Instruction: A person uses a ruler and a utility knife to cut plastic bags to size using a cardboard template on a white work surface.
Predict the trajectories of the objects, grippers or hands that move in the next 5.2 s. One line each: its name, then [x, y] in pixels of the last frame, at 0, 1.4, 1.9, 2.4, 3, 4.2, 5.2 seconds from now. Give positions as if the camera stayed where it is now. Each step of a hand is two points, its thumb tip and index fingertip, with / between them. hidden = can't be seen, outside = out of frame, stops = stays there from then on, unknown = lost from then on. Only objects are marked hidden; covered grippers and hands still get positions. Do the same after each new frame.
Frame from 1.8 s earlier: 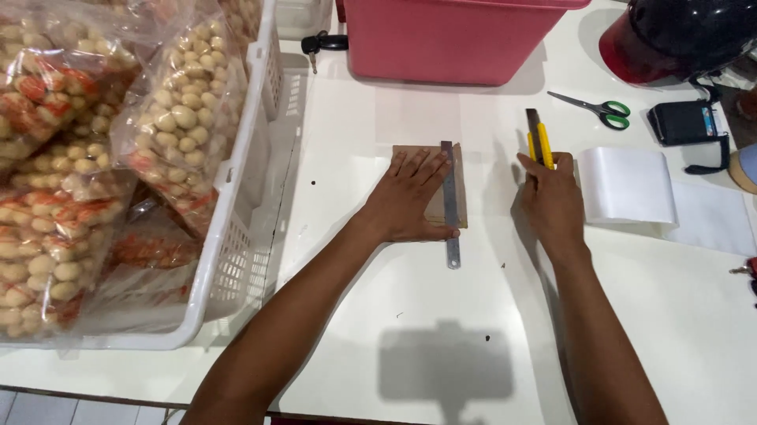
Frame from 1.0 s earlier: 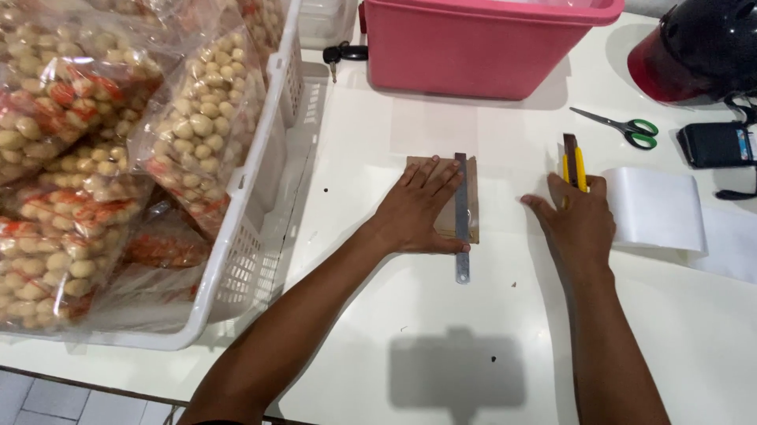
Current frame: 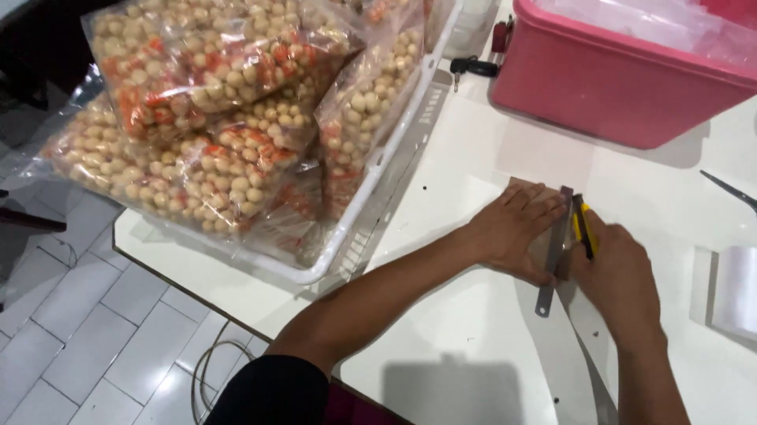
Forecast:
yellow utility knife: [584, 230] [653, 241] [688, 255] [701, 260] [700, 263] [688, 265] [688, 265]
steel ruler: [555, 251] [562, 253] [558, 262] [558, 278] stops
cut piece of clear plastic: [528, 224] [528, 224] [538, 226] [542, 227] [545, 227] [566, 222] [564, 225]
left hand: [554, 286]/[564, 206] [559, 288]/[572, 212] [553, 296]/[573, 220] [548, 249]/[556, 207] [524, 228]/[549, 220] [564, 178]/[589, 215] [566, 204]/[566, 197]
right hand: [583, 250]/[577, 233] [583, 257]/[638, 243] [601, 280]/[654, 247] [616, 274]/[674, 247] [621, 291]/[672, 253] [612, 255]/[645, 225] [610, 244]/[614, 241]

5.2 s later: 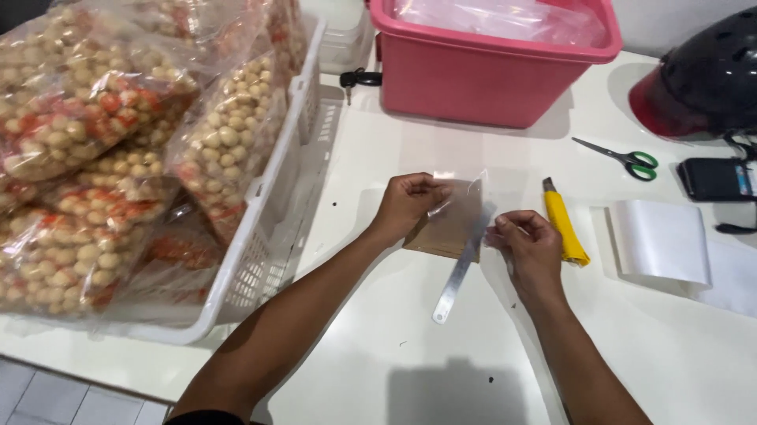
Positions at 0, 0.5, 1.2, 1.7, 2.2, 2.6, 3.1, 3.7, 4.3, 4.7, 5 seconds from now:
cut piece of clear plastic: [459, 213] [466, 216] [474, 208] [476, 212] [478, 217] [466, 215] [463, 216] [450, 216] [461, 212] [467, 217] [469, 216]
left hand: [451, 194]/[450, 187] [452, 203]/[455, 196] [441, 188]/[452, 188] [448, 204]/[449, 198] [449, 203]/[448, 200] [447, 191]/[444, 183] [439, 181]/[448, 177] [448, 193]/[450, 179] [459, 214]/[461, 189] [458, 208]/[459, 198] [458, 199]/[463, 200]
right hand: [498, 221]/[501, 217] [502, 211]/[506, 214] [507, 204]/[513, 208] [500, 209]/[497, 202] [496, 216]/[492, 210] [483, 231]/[476, 227] [469, 243]/[471, 237] [458, 268]/[461, 253] [481, 226]/[481, 232] [486, 226]/[508, 213] [480, 233]/[503, 198]

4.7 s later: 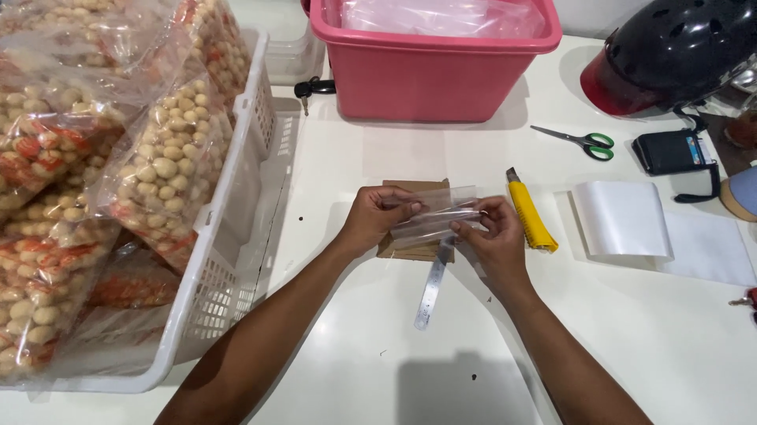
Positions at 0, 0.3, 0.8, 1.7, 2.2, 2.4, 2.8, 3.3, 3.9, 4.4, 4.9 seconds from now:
steel ruler: [439, 266] [439, 266] [439, 266] [439, 266] [439, 266] [439, 266] [439, 266] [439, 266] [439, 266] [439, 266] [432, 301]
cut piece of clear plastic: [434, 217] [436, 216] [439, 221] [434, 215] [435, 228] [434, 232] [441, 244] outside [491, 6] hidden hidden
left hand: [423, 210]/[424, 200] [420, 202]/[426, 201] [425, 225]/[425, 207] [419, 215]/[420, 201] [429, 231]/[432, 214] [424, 209]/[428, 208] [426, 216]/[432, 217] [408, 200]/[419, 203] [417, 201]/[411, 220] [419, 214]/[411, 229] [460, 310]/[438, 292]
right hand: [453, 225]/[473, 209] [448, 232]/[468, 194] [448, 230]/[468, 190] [462, 216]/[473, 196] [453, 218]/[457, 207] [445, 222]/[451, 213] [462, 219]/[464, 215] [592, 5]/[584, 4] outside [473, 226]/[475, 205] [470, 247]/[476, 218]

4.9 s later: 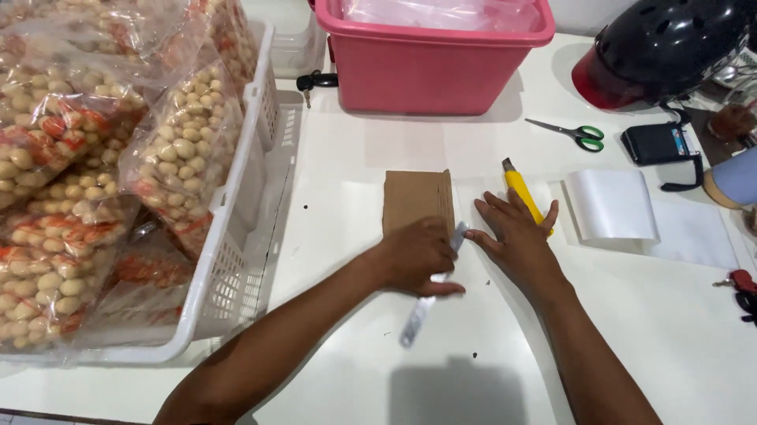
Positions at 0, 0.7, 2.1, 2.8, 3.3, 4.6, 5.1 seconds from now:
steel ruler: [434, 284] [437, 322] stops
folded roll of plastic tubing: [612, 205] [588, 207] [582, 205] stops
left hand: [461, 290]/[440, 275] [415, 227]/[407, 178] [390, 197]/[384, 158] [379, 189]/[378, 163] [377, 182]/[368, 166] [391, 191]/[377, 201] [390, 213]/[389, 212]
right hand: [469, 233]/[475, 205] [417, 242]/[409, 210] [427, 234]/[425, 204] [428, 232]/[427, 203] [423, 235]/[423, 206] stops

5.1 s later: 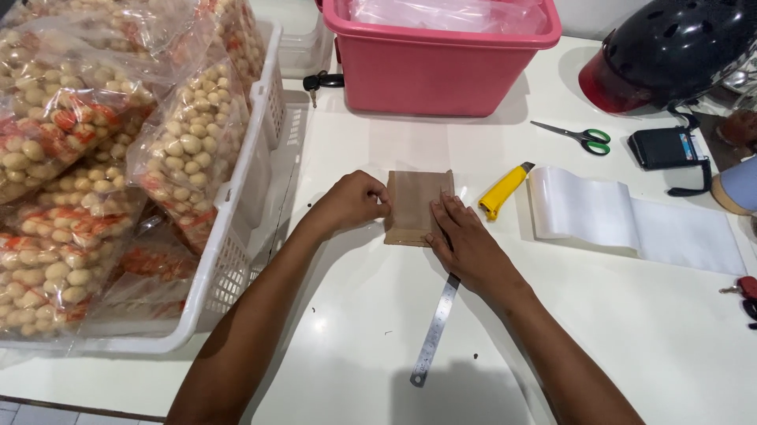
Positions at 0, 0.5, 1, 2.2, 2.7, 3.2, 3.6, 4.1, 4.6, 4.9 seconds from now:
yellow utility knife: [505, 191] [505, 191] [505, 191] [505, 191] [505, 191] [505, 191] [505, 191] [505, 191] [511, 181] [540, 190]
folded roll of plastic tubing: [583, 209] [584, 209] [581, 206] [580, 206] [580, 206] [580, 206] [581, 208] [576, 208] [577, 210] [612, 212]
left hand: [392, 213]/[391, 211] [393, 211]/[389, 210] [389, 212]/[387, 211] [385, 213]/[385, 208] [387, 223]/[382, 211] [377, 227]/[380, 227] [347, 218]/[350, 222] [387, 203]/[400, 168] [410, 223]/[408, 190] [405, 217]/[404, 188]
right hand: [425, 236]/[430, 204] [422, 239]/[428, 203] [402, 236]/[400, 197] [383, 243]/[389, 195] [384, 245]/[399, 188] [386, 246]/[401, 193] [384, 247]/[401, 192] [382, 247]/[404, 181] [484, 218]/[469, 198] [506, 224]/[506, 204]

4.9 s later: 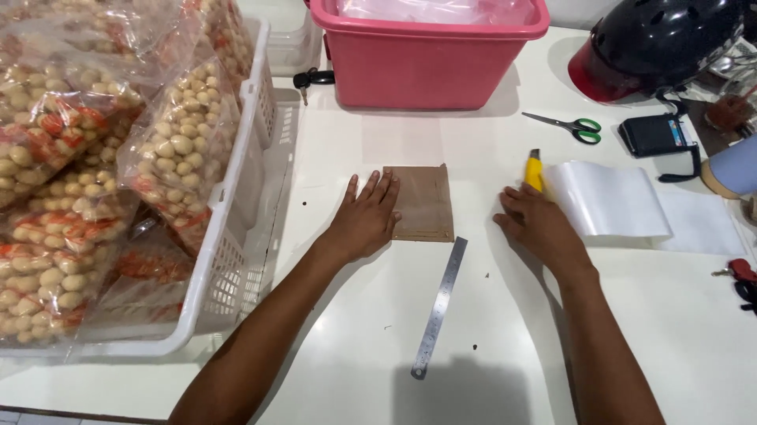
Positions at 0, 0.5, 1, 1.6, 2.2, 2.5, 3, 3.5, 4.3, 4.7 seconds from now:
yellow utility knife: [533, 181] [548, 183] [549, 184] [553, 190] [545, 197] stops
steel ruler: [440, 307] [440, 307] [440, 307] [440, 307] [440, 307] [440, 308] [438, 315] [443, 319] [449, 290] [445, 230]
folded roll of plastic tubing: [604, 201] [620, 196] [620, 197] [624, 203] [609, 207] stops
left hand: [400, 212]/[399, 183] [387, 207]/[392, 175] [439, 224]/[436, 201] [436, 226]/[443, 198] [437, 226]/[442, 198] [436, 226]/[442, 198] [437, 227]/[443, 199] [438, 241]/[443, 199] [432, 217]/[441, 191] [436, 221]/[436, 186]
right hand: [501, 216]/[501, 196] [504, 209]/[511, 198] [504, 212]/[516, 201] [507, 219]/[518, 208] [472, 240]/[478, 228] [428, 294]/[455, 255] [431, 321]/[448, 256] [434, 317]/[448, 244] [451, 273]/[452, 230] [441, 213]/[439, 165]

